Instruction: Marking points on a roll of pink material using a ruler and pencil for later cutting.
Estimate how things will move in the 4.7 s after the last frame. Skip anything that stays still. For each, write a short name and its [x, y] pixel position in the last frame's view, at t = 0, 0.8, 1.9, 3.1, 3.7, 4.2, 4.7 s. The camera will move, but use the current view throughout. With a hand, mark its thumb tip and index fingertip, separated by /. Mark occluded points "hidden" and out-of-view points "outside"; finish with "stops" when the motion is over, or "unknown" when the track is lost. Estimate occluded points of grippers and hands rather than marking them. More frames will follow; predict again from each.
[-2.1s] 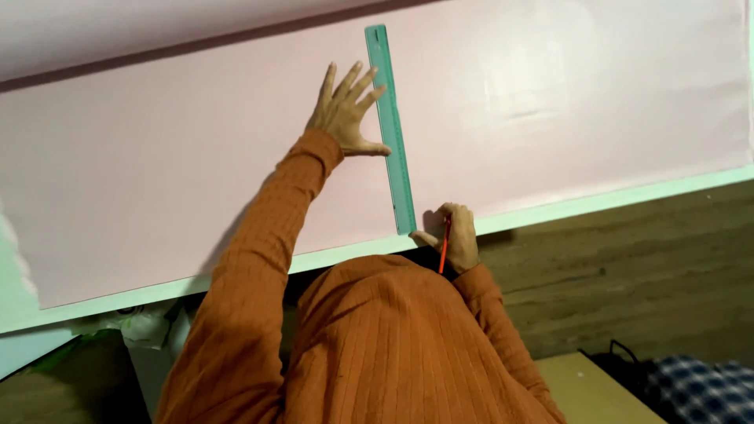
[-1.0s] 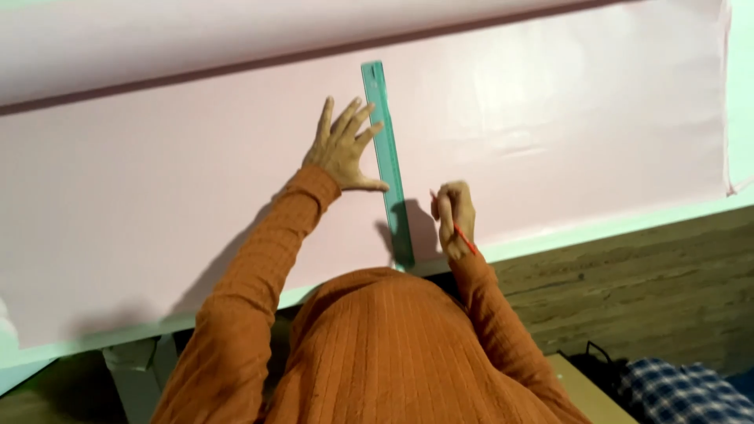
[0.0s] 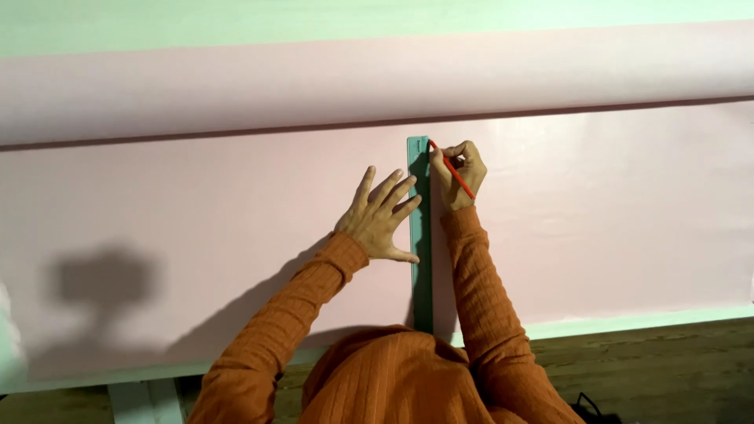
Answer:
green plastic ruler: [421, 236] [418, 234] [394, 279] [355, 262] [362, 252] stops
red pencil: [452, 170] [448, 168] [541, 368] [476, 394] [410, 366] stops
left hand: [416, 268]/[418, 197] [415, 266]/[415, 196] [393, 304]/[375, 242] [377, 328]/[364, 279] [365, 304]/[362, 238] [366, 298]/[360, 234] [367, 296]/[360, 233]
right hand: [439, 149]/[446, 159] [438, 146]/[446, 158] [532, 340]/[540, 341] [461, 365]/[461, 357] [384, 346]/[407, 334] stops

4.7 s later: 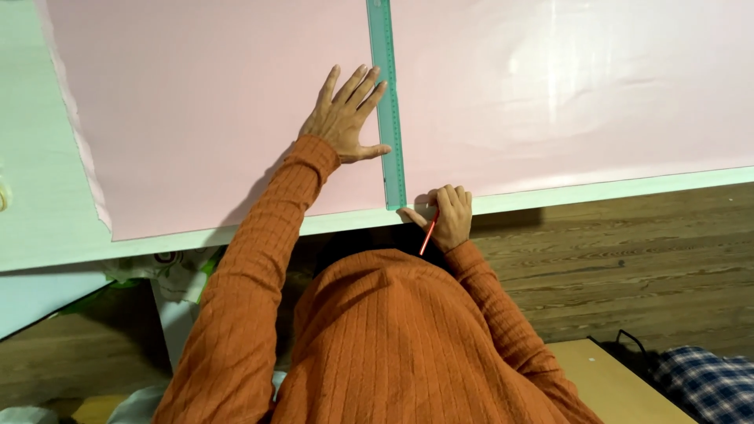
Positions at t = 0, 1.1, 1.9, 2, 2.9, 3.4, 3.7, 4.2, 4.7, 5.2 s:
green plastic ruler: [386, 99] [386, 97] [391, 100] [392, 97] [394, 102] [394, 93] [397, 86] [402, 88] [312, 111] [292, 111]
red pencil: [429, 231] [575, 183] [423, 27] [421, 26] [423, 31] [454, 17] [529, 42] [606, 196] [594, 202] [354, 200]
left hand: [391, 154]/[386, 83] [388, 153]/[383, 83] [391, 162]/[386, 95] [392, 161]/[387, 93] [391, 162]/[390, 97] [393, 150]/[390, 79] [395, 139]/[394, 63] [400, 139]/[403, 75] [321, 159]/[313, 102] [289, 142]/[278, 71]
right hand: [406, 209]/[434, 203] [597, 160]/[579, 153] [402, 2]/[413, 9] outside/[413, 8] [407, 1]/[417, 14] outside/[438, 3] [512, 3]/outside [611, 157]/[608, 119] [599, 173]/[600, 140] [341, 208]/[359, 180]

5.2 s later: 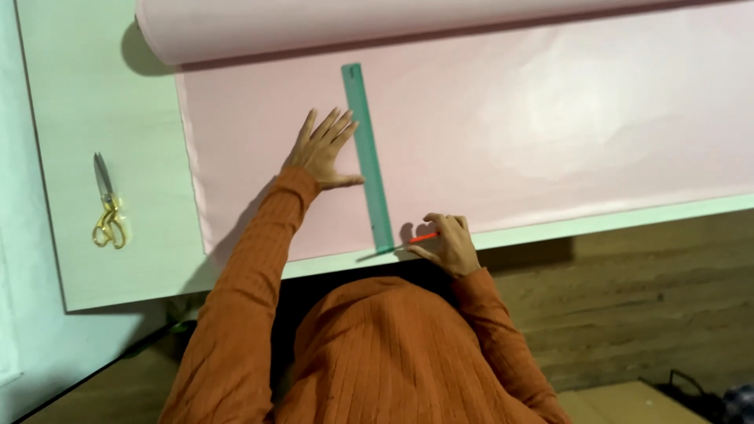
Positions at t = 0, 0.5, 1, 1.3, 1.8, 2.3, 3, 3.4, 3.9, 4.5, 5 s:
green plastic ruler: [368, 158] [364, 139] [365, 135] [365, 131] [365, 130] [360, 144] [366, 137] [366, 135] [366, 135] [360, 145] [343, 152]
red pencil: [426, 237] [407, 232] [400, 273] [403, 269] [405, 261] [431, 103] [390, 76] [389, 75] [390, 77] [436, 146] [420, 236]
left hand: [365, 185]/[355, 123] [365, 169]/[353, 104] [366, 170]/[358, 106] [365, 168]/[357, 104] [365, 168]/[358, 104] [360, 178]/[353, 116] [364, 178]/[359, 118] [363, 177]/[360, 117] [365, 175]/[361, 116] [357, 177]/[351, 119] [340, 178]/[335, 117]
right hand: [414, 245]/[431, 217] [390, 236]/[420, 219] [391, 251]/[389, 232] [395, 250]/[389, 232] [398, 251]/[395, 229] [414, 84]/[414, 87] [377, 58]/[386, 63] [376, 55]/[385, 62] [377, 59]/[387, 67] [418, 129]/[418, 124] [396, 211]/[395, 203]

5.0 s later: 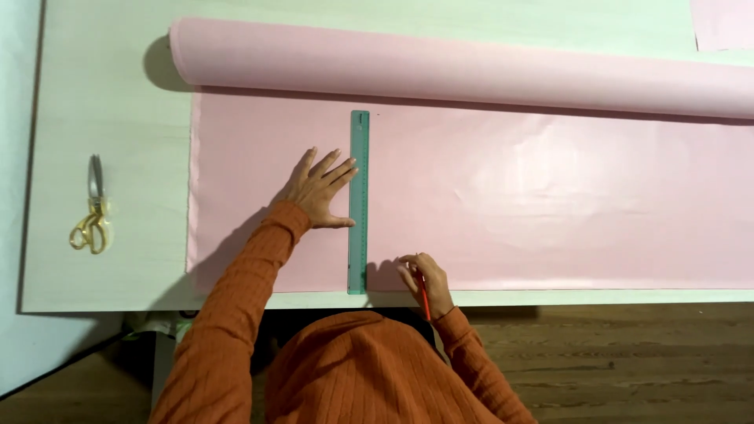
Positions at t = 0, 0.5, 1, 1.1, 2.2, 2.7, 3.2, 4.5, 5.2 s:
green plastic ruler: [358, 201] [278, 194] [267, 187] [265, 189] [275, 179] [276, 181] [272, 185] [278, 190] [276, 192]
red pencil: [423, 292] [341, 301] [316, 294] [312, 294] [317, 294] [443, 312] [407, 213] [300, 135] [308, 134]
left hand: [352, 227]/[354, 168] [272, 221]/[271, 160] [260, 221]/[260, 156] [260, 220]/[259, 154] [271, 218]/[267, 153] [273, 217]/[270, 153] [268, 221]/[269, 155] [271, 226]/[274, 169] [271, 226]/[272, 167]
right hand: [402, 265]/[402, 257] [316, 290]/[326, 267] [288, 285]/[301, 257] [284, 285]/[299, 258] [294, 283]/[313, 266] [457, 293]/[443, 281] [412, 188]/[411, 180] [295, 118]/[299, 127] [304, 121]/[309, 130]

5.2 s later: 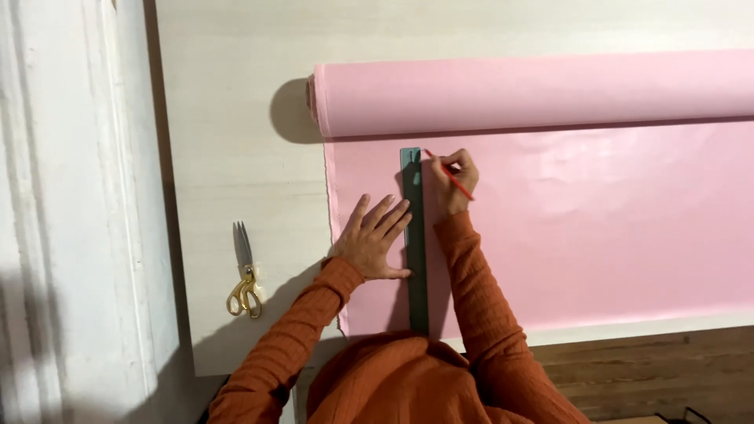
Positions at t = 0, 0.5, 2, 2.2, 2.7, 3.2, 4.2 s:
green plastic ruler: [415, 241] [376, 252] [362, 249] stops
red pencil: [449, 174] [535, 291] [403, 340] [403, 336] [419, 229] [392, 190] [393, 190]
left hand: [410, 278]/[409, 214] [372, 287]/[366, 216] [360, 284]/[353, 218] [359, 283]/[352, 217] [355, 282]/[350, 217] [360, 289]/[352, 226] [361, 286]/[355, 225]
right hand: [443, 158]/[450, 170] [519, 265]/[524, 269] [377, 341]/[400, 312] [379, 340]/[400, 311] [406, 206]/[408, 207] [376, 172]/[385, 179] [379, 171]/[390, 181]

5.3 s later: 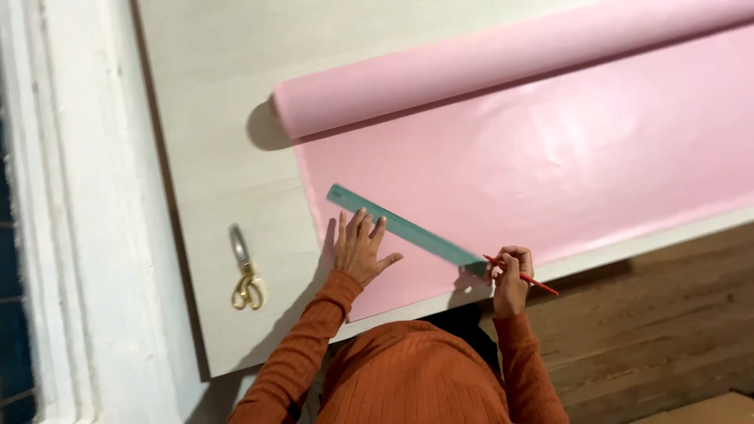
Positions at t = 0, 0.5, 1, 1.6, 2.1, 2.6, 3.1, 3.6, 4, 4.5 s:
green plastic ruler: [409, 231] [539, 204] [729, 163] outside outside outside outside outside outside outside
red pencil: [522, 276] [668, 344] outside outside outside outside outside outside outside outside
left hand: [404, 260]/[383, 220] [537, 267]/[517, 221] [712, 227]/[693, 178] outside outside outside outside outside outside/[741, 86] outside
right hand: [507, 255]/[507, 252] [658, 319]/[658, 315] outside outside outside outside outside outside outside outside

